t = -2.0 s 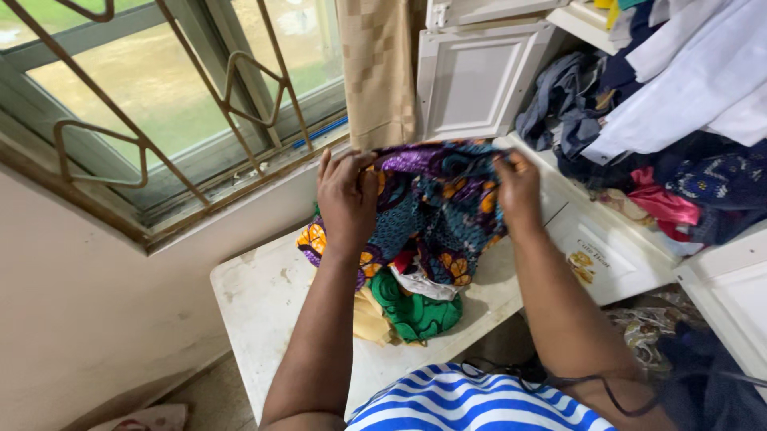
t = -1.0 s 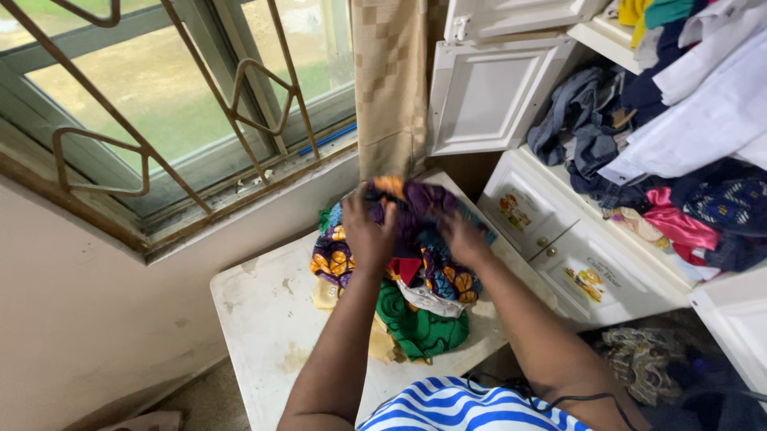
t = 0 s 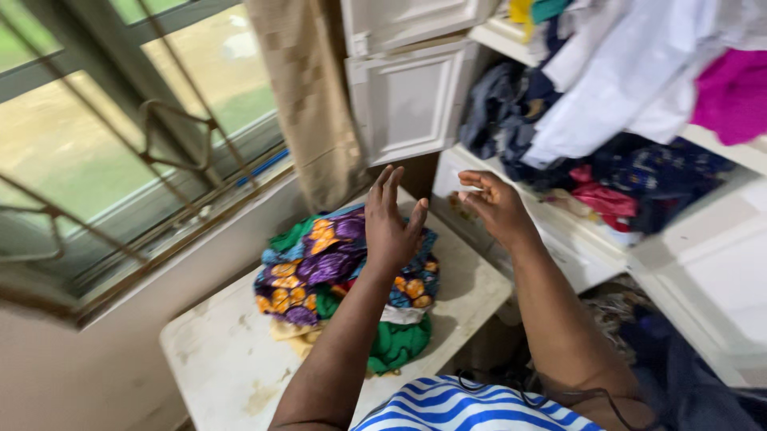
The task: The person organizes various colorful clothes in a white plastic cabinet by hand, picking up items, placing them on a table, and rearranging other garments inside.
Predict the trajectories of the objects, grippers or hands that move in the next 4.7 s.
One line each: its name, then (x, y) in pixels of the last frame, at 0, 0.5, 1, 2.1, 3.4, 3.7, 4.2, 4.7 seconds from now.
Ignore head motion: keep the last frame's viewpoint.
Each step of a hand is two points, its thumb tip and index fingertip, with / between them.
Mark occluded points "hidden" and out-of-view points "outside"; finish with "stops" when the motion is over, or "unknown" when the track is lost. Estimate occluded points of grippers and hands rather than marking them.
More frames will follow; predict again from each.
bluish-white shirt: (623, 78) (623, 78) (644, 58) (655, 133) (558, 158) (490, 198) (386, 250) (366, 257)
left hand: (424, 202)/(399, 167) (571, 157)/(552, 109) (637, 116)/(624, 64) (728, 76)/(695, 11) (551, 116)/(564, 101) (476, 141)/(483, 140) (341, 205)/(341, 189) (336, 243)/(310, 219)
right hand: (464, 197)/(462, 178) (644, 114)/(654, 92) (715, 27)/(747, 3) outside (635, 120)/(651, 88) (535, 146)/(542, 98) (411, 203)/(416, 176) (376, 253)/(367, 232)

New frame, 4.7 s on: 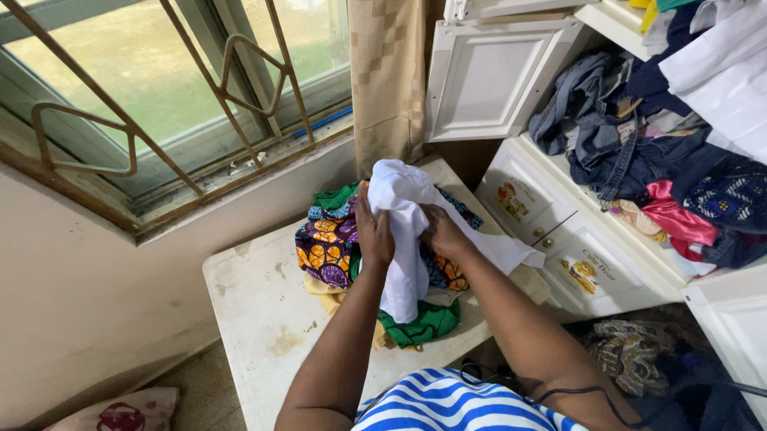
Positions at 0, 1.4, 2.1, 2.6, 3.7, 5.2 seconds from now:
bluish-white shirt: (405, 233) (478, 267) stops
white buttoned garment: (725, 78) (725, 78) (737, 57) outside (546, 162) (387, 230)
left hand: (382, 212)/(362, 184) (629, 171)/(611, 119) outside outside (557, 167)/(535, 133) (451, 202)/(424, 169)
right hand: (417, 232)/(411, 208) (707, 150)/(715, 131) outside outside (673, 95)/(659, 84) (459, 201)/(457, 181)

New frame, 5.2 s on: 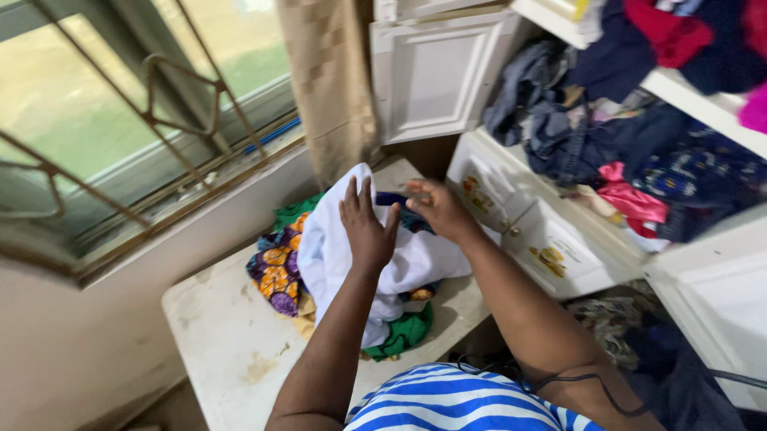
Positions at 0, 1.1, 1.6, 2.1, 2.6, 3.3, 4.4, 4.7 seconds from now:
red and navy garment with striped trim: (677, 26) outside outside outside outside (497, 102) (390, 223) (396, 225)
left hand: (398, 208)/(366, 178) (693, 82)/(675, 15) (709, 42)/outside (728, 41)/outside (624, 43)/(625, 24) (452, 109)/(462, 90) (375, 226)/(352, 200) (392, 210)/(357, 181)
right hand: (409, 204)/(406, 184) outside outside outside (755, 90)/(737, 33) (573, 125)/(572, 102) (391, 247)/(393, 216) (414, 224)/(415, 205)

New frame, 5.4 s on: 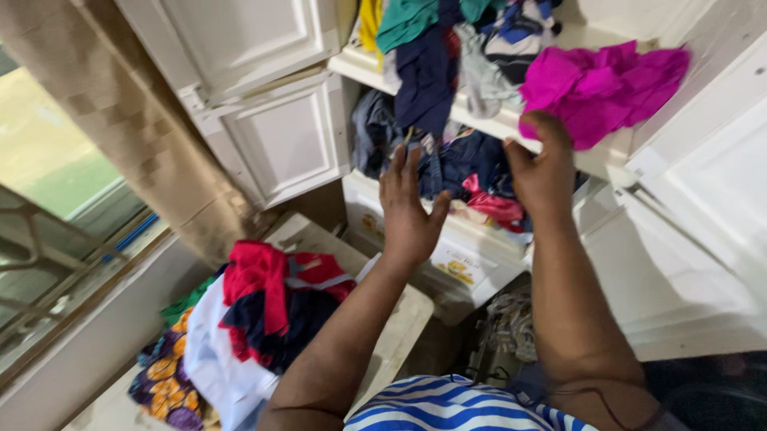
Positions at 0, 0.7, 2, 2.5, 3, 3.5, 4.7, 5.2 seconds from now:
magenta ruffled garment: (599, 90) (599, 82) (411, 137) (402, 134) (416, 130) (428, 141) (367, 154) (375, 149)
magenta ruffled garment with long strap: outside outside outside outside outside (469, 28) (389, 77) (378, 76)
teal garment: (413, 18) (413, 18) (413, 18) (413, 18) (413, 18) (413, 18) outside (472, 33)
left hand: (446, 195)/(413, 147) (549, 147)/(520, 90) (397, 118)/(398, 112) (384, 111)/(388, 108) (398, 104)/(406, 105) (428, 113)/(430, 106) (362, 141)/(343, 125) (381, 147)/(365, 134)
right hand: (505, 143)/(521, 120) (592, 92)/(596, 81) outside outside (478, 95)/(489, 58) (466, 155)/(462, 143) outside (476, 74)/(475, 60)

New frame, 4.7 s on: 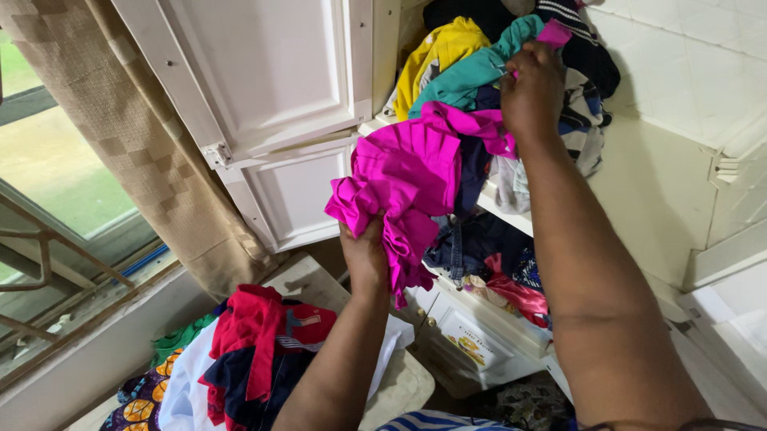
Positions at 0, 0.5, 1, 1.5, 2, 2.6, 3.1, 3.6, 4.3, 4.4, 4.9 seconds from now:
magenta ruffled garment: (383, 227) (392, 228) (355, 276) (221, 362) outside outside outside outside outside stops
magenta ruffled garment with long strap: (413, 162) (402, 162) (370, 210) (264, 292) (112, 375) (87, 425) (164, 400) (192, 383) (199, 384) stops
teal garment: (477, 72) (502, 135) (436, 247) (279, 376) outside outside outside outside outside stops
left hand: (381, 214)/(364, 195) (399, 225)/(384, 209) (380, 277)/(352, 252) (280, 351)/(242, 325) outside outside outside (194, 427)/(158, 426) outside outside (149, 404)/(128, 387)
right hand: (502, 82)/(508, 70) (502, 175)/(502, 162) (442, 260)/(435, 244) (344, 305)/(345, 300) (205, 378)/(198, 369) (164, 405)/(157, 402) (206, 400)/(204, 400) (195, 420)/(195, 407) (191, 414)/(191, 405) (189, 410)/(188, 402) (196, 384)/(192, 378)

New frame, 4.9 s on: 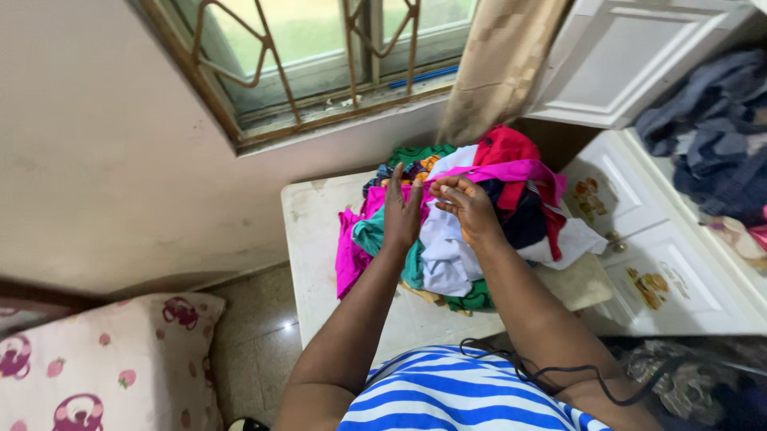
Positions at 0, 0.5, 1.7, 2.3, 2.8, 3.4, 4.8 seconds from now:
left hand: (419, 181)/(400, 164) (482, 178)/(470, 155) (682, 198)/(673, 175) (715, 186)/(705, 162) (743, 177)/(738, 153) outside outside
right hand: (445, 188)/(440, 183) (511, 187)/(501, 182) (740, 214)/(719, 204) outside/(766, 194) outside outside outside

